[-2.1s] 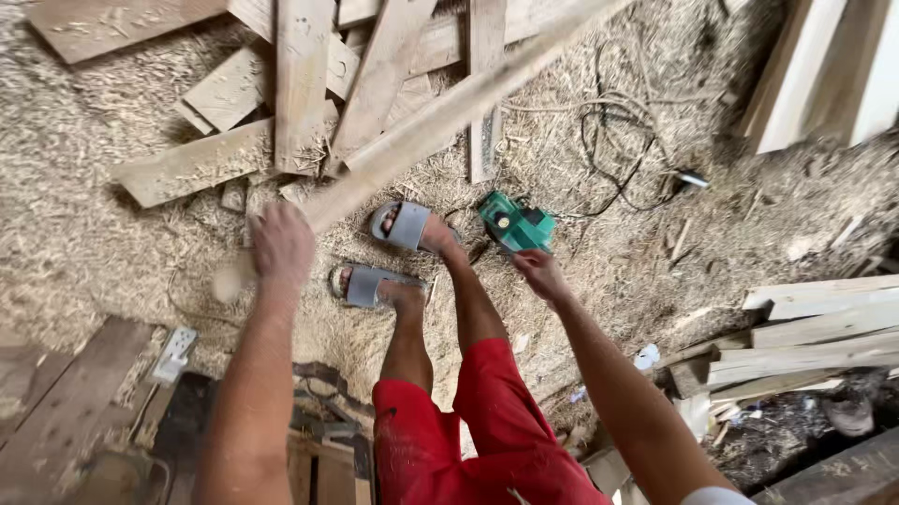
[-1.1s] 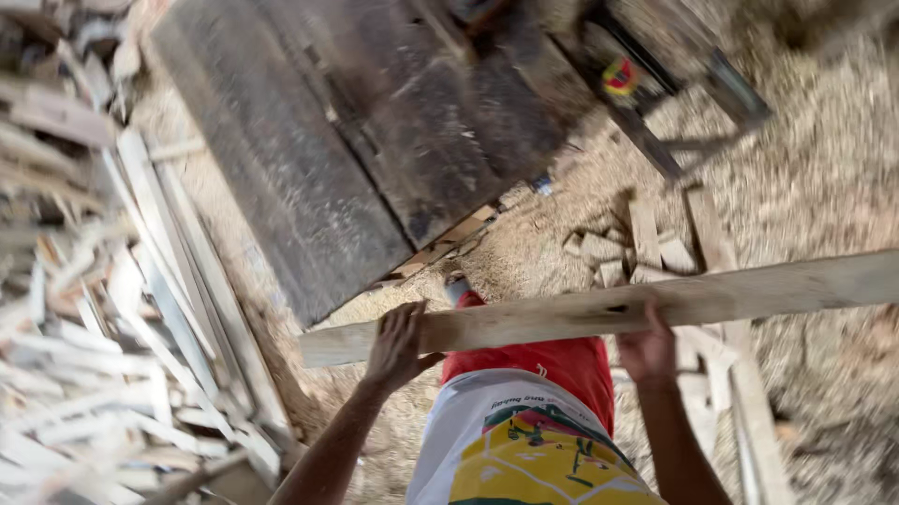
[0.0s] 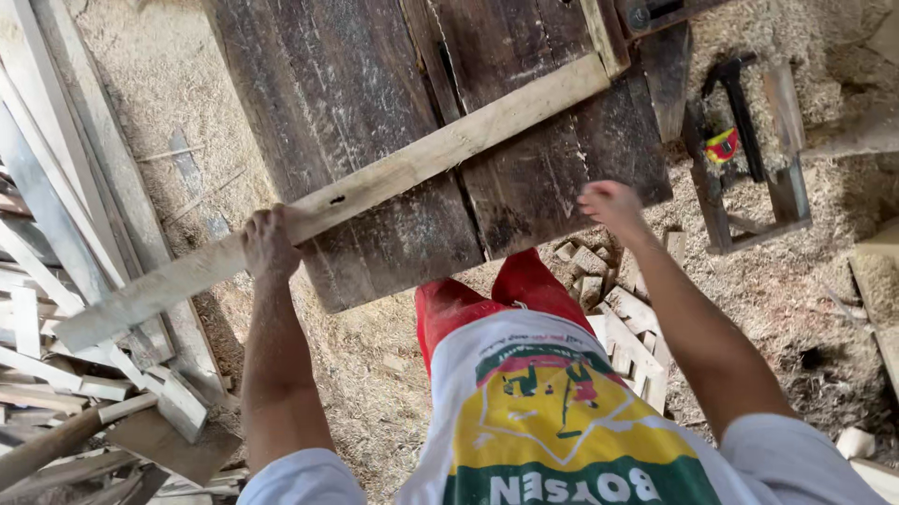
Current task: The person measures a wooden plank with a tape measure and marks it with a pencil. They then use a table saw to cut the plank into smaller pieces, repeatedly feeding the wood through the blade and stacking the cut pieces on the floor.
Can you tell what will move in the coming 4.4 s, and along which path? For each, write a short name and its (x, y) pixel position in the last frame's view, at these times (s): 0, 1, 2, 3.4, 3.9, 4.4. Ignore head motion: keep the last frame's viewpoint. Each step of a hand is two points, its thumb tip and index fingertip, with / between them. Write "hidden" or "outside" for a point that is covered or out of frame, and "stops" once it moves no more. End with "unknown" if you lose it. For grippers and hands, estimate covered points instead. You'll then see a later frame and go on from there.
long pale wooden plank: (337, 201) (379, 156) stops
red and yellow tape measure: (721, 146) (731, 140) (438, 201) (428, 130) (439, 164) (513, 225)
left hand: (311, 249)/(281, 190) (480, 225)/(459, 198) (455, 196)/(449, 205) (455, 111)/(425, 123) (473, 138)/(444, 159) (547, 212)/(517, 219)
right hand: (575, 179)/(573, 176) (703, 134)/(751, 102) (589, 110)/(584, 125) (589, 192)/(614, 143) (595, 189)/(618, 148) (612, 184)/(590, 189)

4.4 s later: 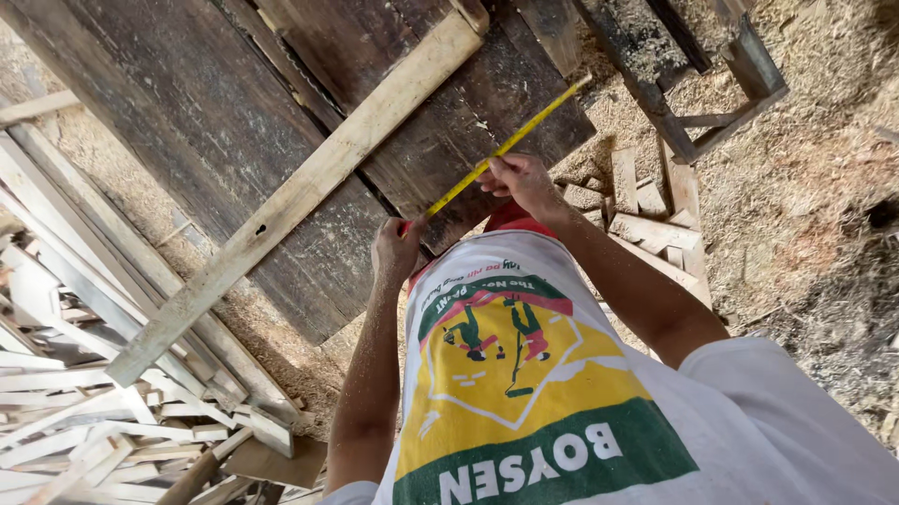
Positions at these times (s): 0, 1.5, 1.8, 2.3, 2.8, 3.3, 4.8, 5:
long pale wooden plank: (302, 194) (302, 194) (302, 194) (302, 194) (302, 194) (302, 194) (302, 194) (293, 209)
red and yellow tape measure: (403, 229) hidden hidden hidden hidden hidden (692, 20) (692, 20)
left hand: (428, 205)/(412, 218) (452, 257)/(447, 253) (525, 264)/(523, 262) (563, 172)/(573, 171) (577, 150)/(579, 146) (574, 147)/(576, 145) (341, 224)/(294, 210) (336, 209)/(269, 175)
right hand: (480, 154)/(469, 163) (591, 195)/(590, 195) (576, 223)/(580, 235) (615, 99)/(613, 90) (600, 97)/(600, 100) (594, 97)/(596, 102) (468, 116)/(460, 75) (431, 100)/(400, 33)

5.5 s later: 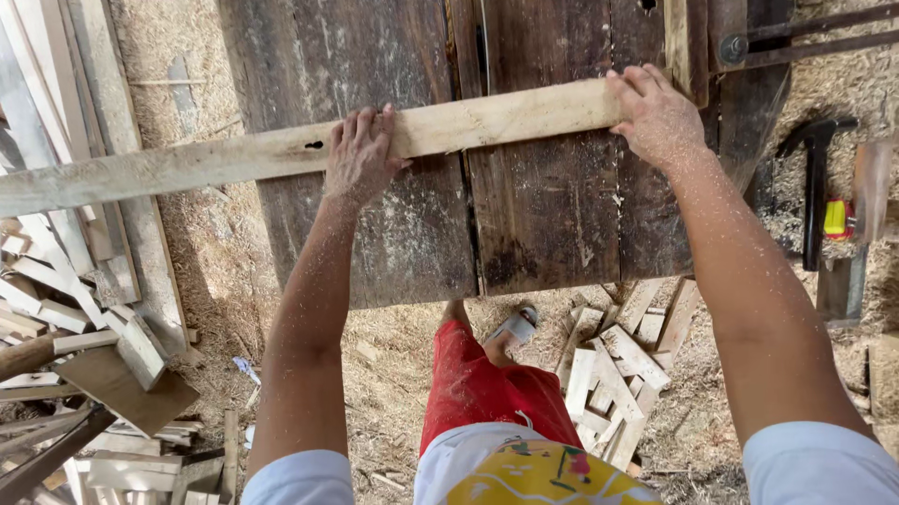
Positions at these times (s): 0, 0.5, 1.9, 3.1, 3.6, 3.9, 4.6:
long pale wooden plank: (330, 146) (325, 137) (322, 111) (335, 98) (338, 143) (335, 164) (347, 143)
left hand: (417, 164)/(391, 90) (404, 147)/(389, 77) (425, 119)/(415, 56) (426, 113)/(414, 52) (430, 197)/(415, 113) (419, 162)/(403, 157) (430, 167)/(420, 100)
right hand: (605, 132)/(605, 64) (605, 119)/(604, 54) (578, 104)/(582, 35) (570, 95)/(576, 16) (583, 159)/(589, 97) (599, 116)/(605, 115) (566, 136)/(572, 72)

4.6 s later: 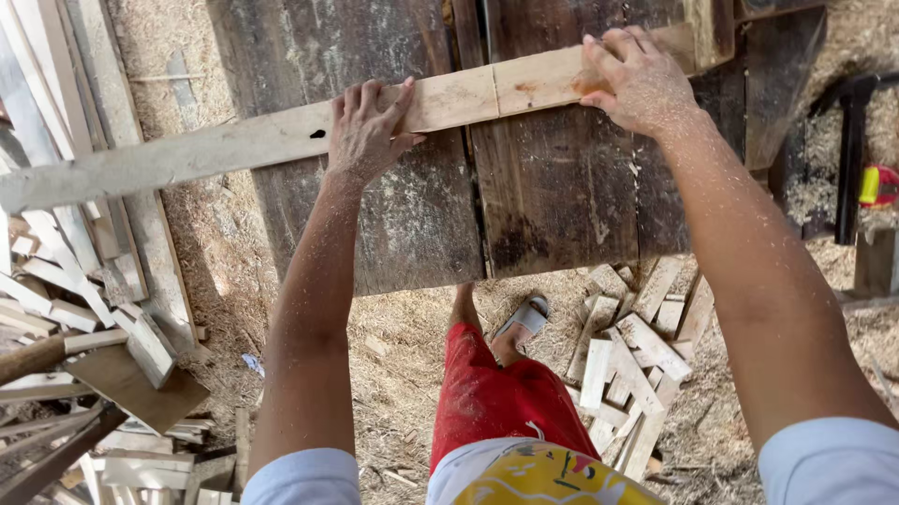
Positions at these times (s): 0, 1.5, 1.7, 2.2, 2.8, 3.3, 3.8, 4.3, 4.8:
long pale wooden plank: (344, 123) (368, 234) (381, 216) (460, 102) (419, 82) (412, 68) (402, 43) (402, 31) (413, 99)
left hand: (430, 143)/(416, 68) (352, 265)/(344, 207) (379, 250)/(363, 192) (463, 137)/(429, 63) (423, 121)/(408, 32) (423, 106)/(399, 16) (419, 79)/outside (418, 67)/outside (417, 80)/(407, 91)
right hand: (575, 101)/(580, 30) (787, 373)/(823, 367) (637, 297)/(671, 259) (616, 104)/(652, 21) (599, 81)/outside (598, 65)/outside (601, 35)/outside (598, 29)/outside (625, 40)/(640, 37)

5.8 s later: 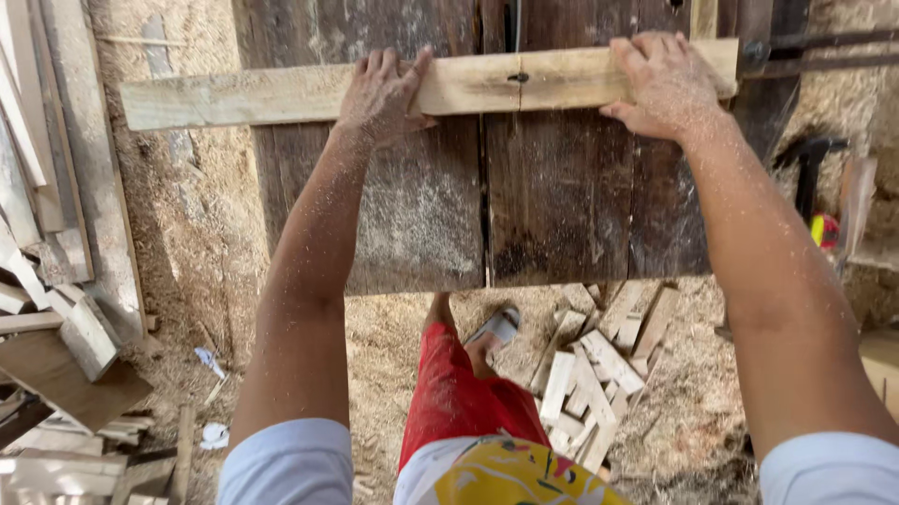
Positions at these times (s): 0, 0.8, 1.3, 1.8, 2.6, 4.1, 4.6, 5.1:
long pale wooden plank: (428, 87) (340, 211) (459, 248) (440, 237) (486, 151) (520, 86) (523, 72) (514, 50)
short cut wood piece: hidden (645, 240) (699, 388) hidden hidden hidden hidden hidden
left hand: (443, 132)/(437, 32) (434, 236)/(433, 160) (481, 279)/(459, 199) (370, 265)/(355, 198) (432, 191)/(411, 116) (442, 134)/(429, 45) (442, 116)/(432, 21) (441, 97)/outside
right hand: (597, 112)/(615, 35) (636, 285)/(681, 243) (688, 398)/(744, 393) (546, 276)/(573, 221) (599, 157)/(619, 94) (634, 118)/(653, 35) (628, 101)/(644, 16) (624, 76)/outside

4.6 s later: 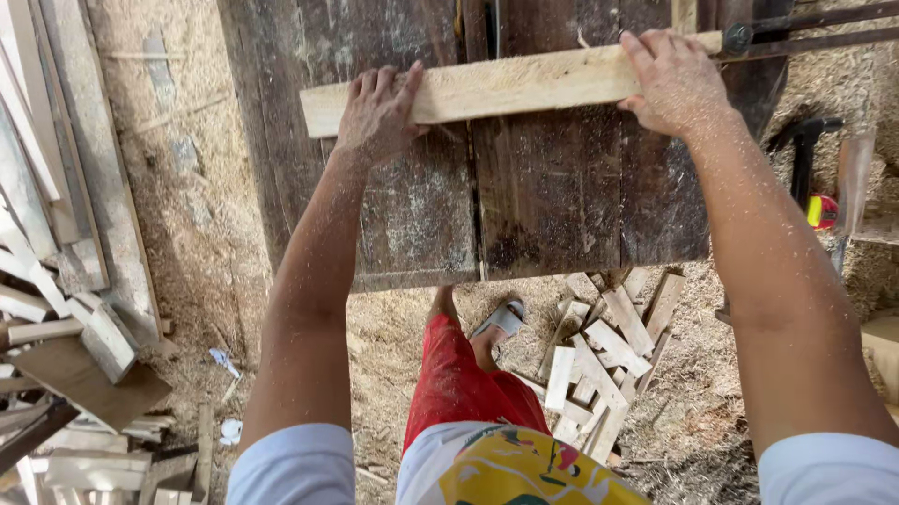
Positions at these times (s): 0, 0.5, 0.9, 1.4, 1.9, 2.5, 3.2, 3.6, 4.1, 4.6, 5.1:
long pale wooden plank: (513, 84) (506, 65) (509, 52) (509, 90) (481, 166) (519, 98) (507, 69) (394, 106) (558, 295) (667, 430) (652, 464)
short cut wood piece: hidden hidden hidden hidden hidden hidden hidden (604, 77) (556, 312) (669, 448) (608, 484)
left hand: (439, 129)/(424, 43) (437, 112)/(420, 21) (439, 99)/(422, 2) (438, 145)/(424, 46) (426, 217)/(411, 141) (451, 147)/(439, 60) (447, 121)/(436, 20) (447, 120)/(428, 44) (638, 361)/(629, 301) (587, 464)/(567, 418) (477, 463)/(457, 438)
right hand: (615, 104)/(625, 25) (610, 82)/outside (606, 68)/outside (612, 109)/(616, 28) (581, 230)/(596, 149) (631, 117)/(647, 38) (611, 82)/outside (620, 106)/(642, 40) (564, 369)/(571, 330) outside outside

